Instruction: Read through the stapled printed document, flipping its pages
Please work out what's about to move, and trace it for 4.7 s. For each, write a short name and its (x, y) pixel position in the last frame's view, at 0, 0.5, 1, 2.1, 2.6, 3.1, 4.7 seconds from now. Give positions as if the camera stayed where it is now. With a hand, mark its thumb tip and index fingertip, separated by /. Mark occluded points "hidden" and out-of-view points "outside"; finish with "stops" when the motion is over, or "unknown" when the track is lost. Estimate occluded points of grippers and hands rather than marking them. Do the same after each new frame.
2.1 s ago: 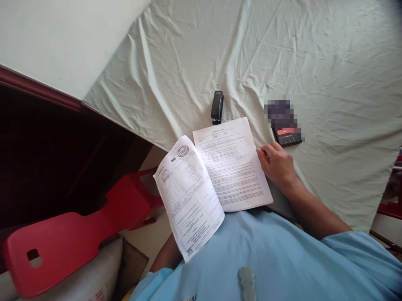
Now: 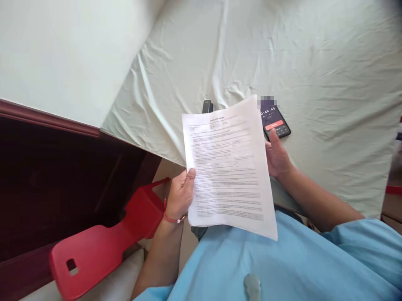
stapled printed document: (227, 170) (230, 166) (233, 169) (232, 177) (234, 174) (233, 166) (221, 174)
left hand: (195, 170)/(203, 168) (203, 174)/(211, 168) (208, 157)/(215, 155) (212, 163)/(221, 161) (210, 150)/(218, 156) (208, 145)/(209, 147) (191, 164)/(195, 170)
right hand: (272, 127)/(240, 136) (249, 148)/(245, 143) (248, 146)/(241, 141) (199, 136)/(204, 139) (212, 131)/(214, 136) (215, 124)/(215, 127) (252, 148)/(255, 140)

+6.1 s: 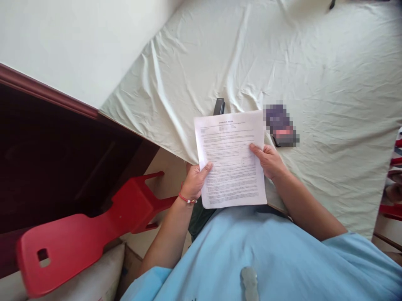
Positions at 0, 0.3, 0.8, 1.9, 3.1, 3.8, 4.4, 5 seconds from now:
left hand: (214, 163)/(217, 163) (213, 162)/(218, 164) (206, 160)/(216, 164) (211, 158)/(216, 166) (212, 158)/(216, 167) (211, 158)/(216, 165) stops
right hand: (251, 144)/(244, 149) (257, 141)/(252, 150) (255, 143)/(256, 153) (255, 148)/(255, 139) (253, 148)/(247, 147) stops

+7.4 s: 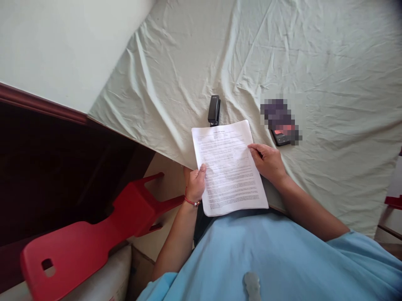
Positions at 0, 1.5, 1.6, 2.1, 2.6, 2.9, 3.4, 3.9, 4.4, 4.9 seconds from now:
left hand: (205, 164)/(213, 171) (205, 164)/(213, 170) (205, 164)/(213, 169) (205, 164)/(213, 170) (205, 165)/(212, 170) (205, 168)/(213, 173) (208, 185)/(211, 191) (209, 185)/(214, 188) (209, 184)/(213, 191) (208, 184)/(210, 195)
right hand: (251, 149)/(246, 148) (251, 149)/(246, 148) (252, 149)/(246, 148) (252, 149)/(247, 147) (250, 148)/(253, 139) (249, 151)/(250, 153) (251, 152)/(252, 155) (250, 153)/(253, 157) (249, 152)/(254, 158) (254, 161)/(261, 167)

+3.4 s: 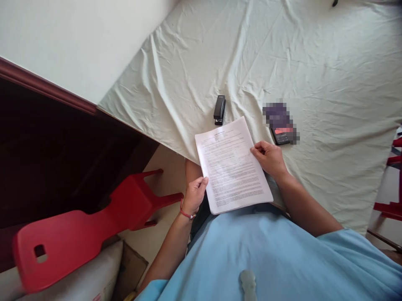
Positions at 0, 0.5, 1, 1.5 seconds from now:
right hand: (252, 149)/(253, 151) (251, 150)/(253, 153) (250, 148)/(254, 154) (254, 157)/(260, 164)

